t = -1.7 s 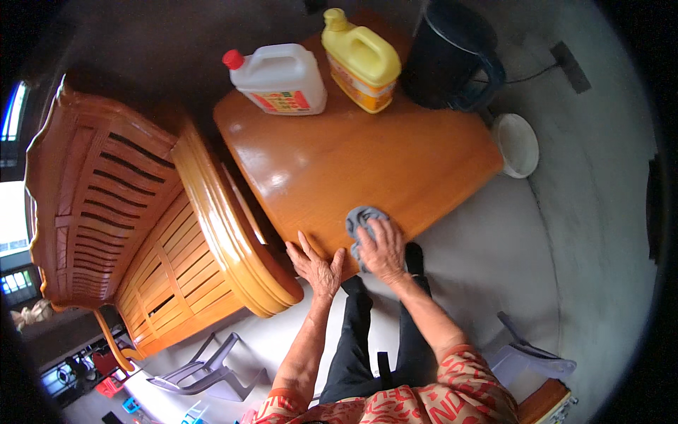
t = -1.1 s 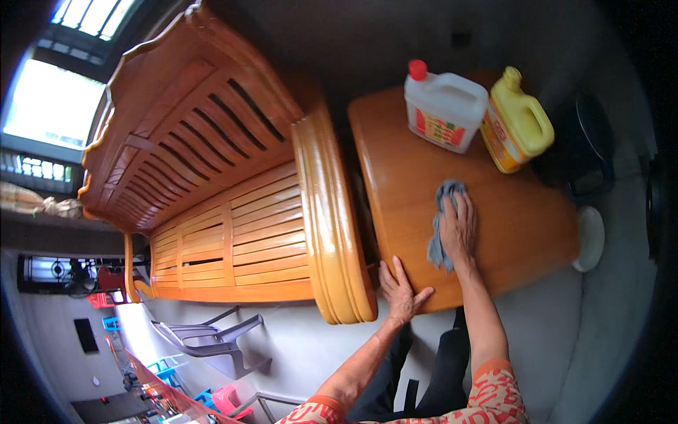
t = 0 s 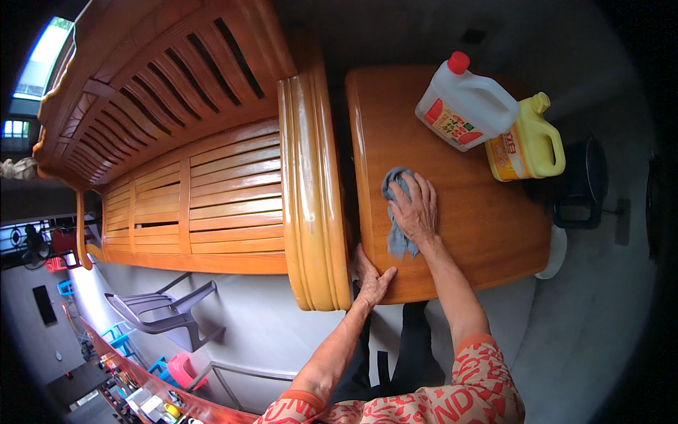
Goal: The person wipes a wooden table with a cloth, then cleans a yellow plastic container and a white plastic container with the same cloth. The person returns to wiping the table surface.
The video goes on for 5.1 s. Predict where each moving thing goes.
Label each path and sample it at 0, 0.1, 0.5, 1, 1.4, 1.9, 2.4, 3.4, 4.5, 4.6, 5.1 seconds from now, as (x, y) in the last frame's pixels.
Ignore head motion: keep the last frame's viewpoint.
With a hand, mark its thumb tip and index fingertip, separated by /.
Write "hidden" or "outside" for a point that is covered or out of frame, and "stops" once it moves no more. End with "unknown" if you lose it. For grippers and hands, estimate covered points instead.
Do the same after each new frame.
grey cloth: (398, 204) (395, 186) (371, 197) (375, 271) (428, 210) (389, 150) (367, 202) (469, 215) (484, 217) (484, 217) (479, 215)
yellow plastic container with pump: (525, 145) (525, 145) (525, 145) (525, 145) (525, 145) (525, 145) (525, 145) (525, 145) (525, 145) (525, 145) (511, 141)
white plastic container with red cap: (466, 106) (466, 106) (466, 106) (466, 106) (466, 106) (466, 106) (466, 106) (466, 106) (418, 83) stops
left hand: (396, 269)/(359, 243) (396, 270)/(361, 245) (376, 254)/(360, 244) (356, 254)/(372, 247) (394, 269)/(357, 244) (398, 275)/(359, 250) (369, 262)/(365, 253) (459, 182)/(431, 156) (416, 79)/(395, 59) (466, 92)/(451, 71) (518, 151)/(507, 154)
right hand: (394, 203)/(395, 183) (393, 184)/(392, 165) (365, 216)/(363, 199) (379, 291)/(373, 284) (431, 204)/(431, 192) (386, 150)/(387, 131) (363, 228)/(360, 216) (464, 229)/(468, 215) (476, 229)/(480, 215) stops

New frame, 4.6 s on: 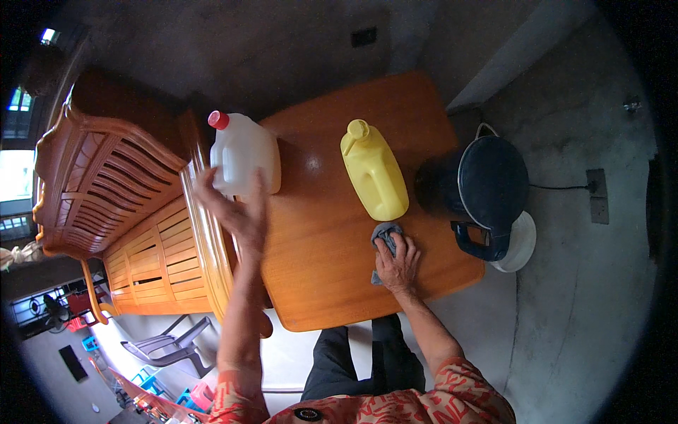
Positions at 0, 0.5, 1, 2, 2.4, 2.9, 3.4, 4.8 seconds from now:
grey cloth: (386, 241) (381, 239) (383, 235) (361, 180) (358, 189) (363, 142) (349, 150) (307, 150)
yellow plastic container with pump: (375, 174) (354, 178) (255, 252) (243, 235) stops
left hand: (256, 169)/(227, 164) (352, 192)/(346, 196) (245, 267)/(244, 272) (313, 273)/(300, 255) (340, 243)/(313, 196) (340, 249)/(313, 185) (341, 250)/(316, 185) (336, 297)/(322, 274)
right hand: (381, 251)/(379, 240) (377, 251)/(375, 239) (378, 250)/(375, 235) (358, 193)/(353, 178) (362, 192)/(357, 179) (370, 145)/(364, 134) (357, 153)/(349, 144) (315, 154)/(301, 145)

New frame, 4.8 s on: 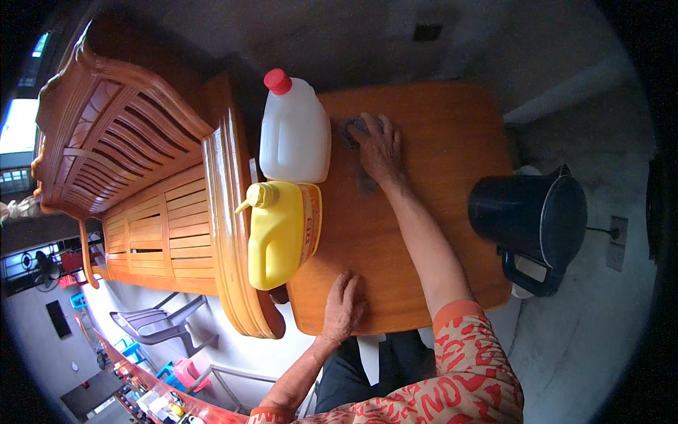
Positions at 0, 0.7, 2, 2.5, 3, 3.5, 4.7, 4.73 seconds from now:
grey cloth: (357, 138) (344, 226) (305, 326) (248, 331) (205, 389) outside outside outside
yellow plastic container with pump: (283, 230) (283, 230) (294, 317) (235, 350) (184, 380) outside outside outside
left hand: (361, 303)/(352, 277) (268, 271)/(239, 253) (269, 332)/(285, 327) (223, 353)/(243, 368) (175, 379)/(194, 386) (145, 414)/(170, 420) outside outside
right hand: (365, 144)/(351, 131) (335, 248)/(330, 232) (298, 336)/(298, 323) (247, 345)/(242, 334) (209, 394)/(194, 392) outside outside outside

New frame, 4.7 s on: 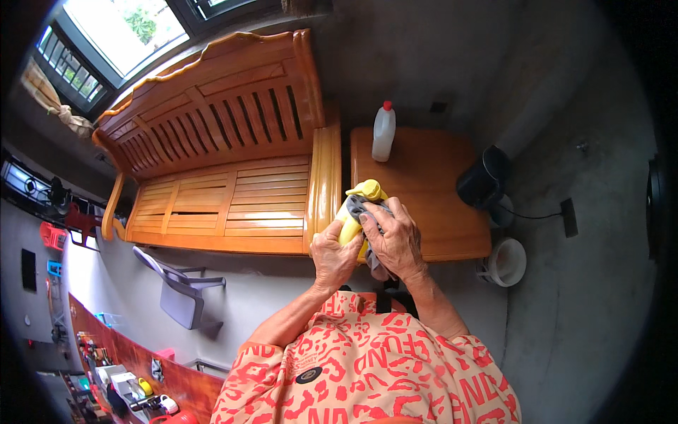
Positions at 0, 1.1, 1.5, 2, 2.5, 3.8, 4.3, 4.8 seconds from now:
grey cloth: (367, 213) (351, 234) (368, 205) (382, 196) (379, 200) (357, 214) (355, 203) (352, 211)
yellow plastic container with pump: (360, 215) (349, 200) (349, 206) (339, 210) (342, 219) (348, 207) (357, 200) (335, 186)
left hand: (362, 231)/(354, 226) (330, 204)/(335, 214) (330, 207)/(329, 198) (321, 208)/(322, 209) (333, 233)/(328, 228) (346, 222)/(341, 218) (358, 231)/(362, 211) (325, 198)/(345, 189)
right hand: (367, 218)/(368, 205) (343, 253)/(342, 236) (358, 219)/(364, 197) (381, 191)/(382, 184) (378, 208)/(376, 195) (352, 231)/(351, 212) (353, 216)/(350, 203) (351, 226)/(349, 212)

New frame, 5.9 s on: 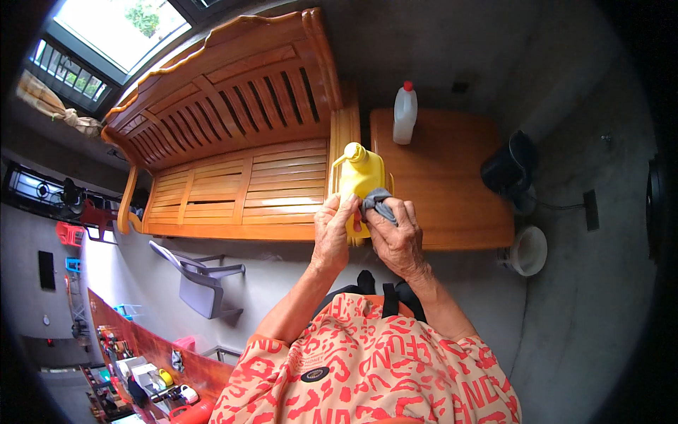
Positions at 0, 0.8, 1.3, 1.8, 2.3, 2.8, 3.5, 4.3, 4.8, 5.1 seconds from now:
grey cloth: (378, 206) (432, 205) (425, 187) (403, 202) (384, 195) (389, 166) (427, 190) (443, 228) (432, 223) (428, 223)
yellow plastic container with pump: (362, 187) (386, 190) (358, 174) (333, 185) (359, 188) (365, 202) (374, 203) (385, 216) (380, 199) (374, 205)
left hand: (355, 197)/(360, 199) (347, 183)/(348, 194) (344, 207)/(294, 157) (333, 205)/(319, 188) (347, 199)/(346, 185) (369, 215)/(356, 187) (368, 215)/(359, 187) (366, 231)/(366, 197) (325, 180)/(353, 166) (321, 177)/(352, 164)
right hand: (373, 225)/(367, 211) (445, 187)/(426, 174) (426, 184)/(400, 171) (405, 188)/(404, 181) (373, 221)/(379, 190) (388, 189)/(386, 167) (416, 199)/(428, 174) (452, 208)/(449, 181) (410, 238)/(436, 204) (422, 226)/(431, 193)

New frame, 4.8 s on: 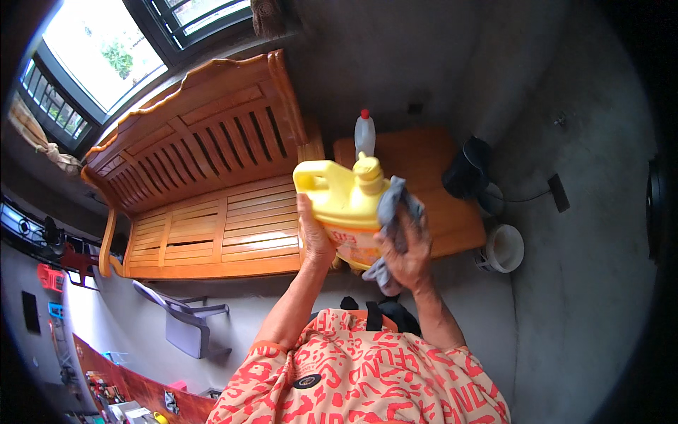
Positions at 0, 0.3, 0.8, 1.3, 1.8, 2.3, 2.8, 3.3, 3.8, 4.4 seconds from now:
grey cloth: (393, 217) (387, 214) (363, 228) (378, 211) (381, 214) (407, 259) (391, 198) (437, 224) (395, 240) (380, 230)
yellow plastic container with pump: (347, 210) (342, 215) (340, 208) (348, 237) (350, 234) (345, 224) (356, 234) (350, 232) (354, 236) (353, 214)
left hand: (297, 197)/(321, 185) (293, 194)/(319, 183) (292, 192)/(315, 182) (300, 194)/(332, 191) (306, 188)/(335, 186) (292, 183)/(322, 179) (309, 193)/(331, 189) (302, 192)/(328, 187) (310, 196)/(335, 193) (310, 193)/(332, 187)
right hand: (376, 235)/(393, 200) (382, 217)/(387, 190) (361, 247)/(365, 219) (378, 218)/(366, 205) (385, 231)/(368, 211) (405, 237)/(414, 220) (395, 221)/(392, 190) (429, 229)/(462, 202) (376, 264)/(399, 227) (361, 263)/(354, 250)

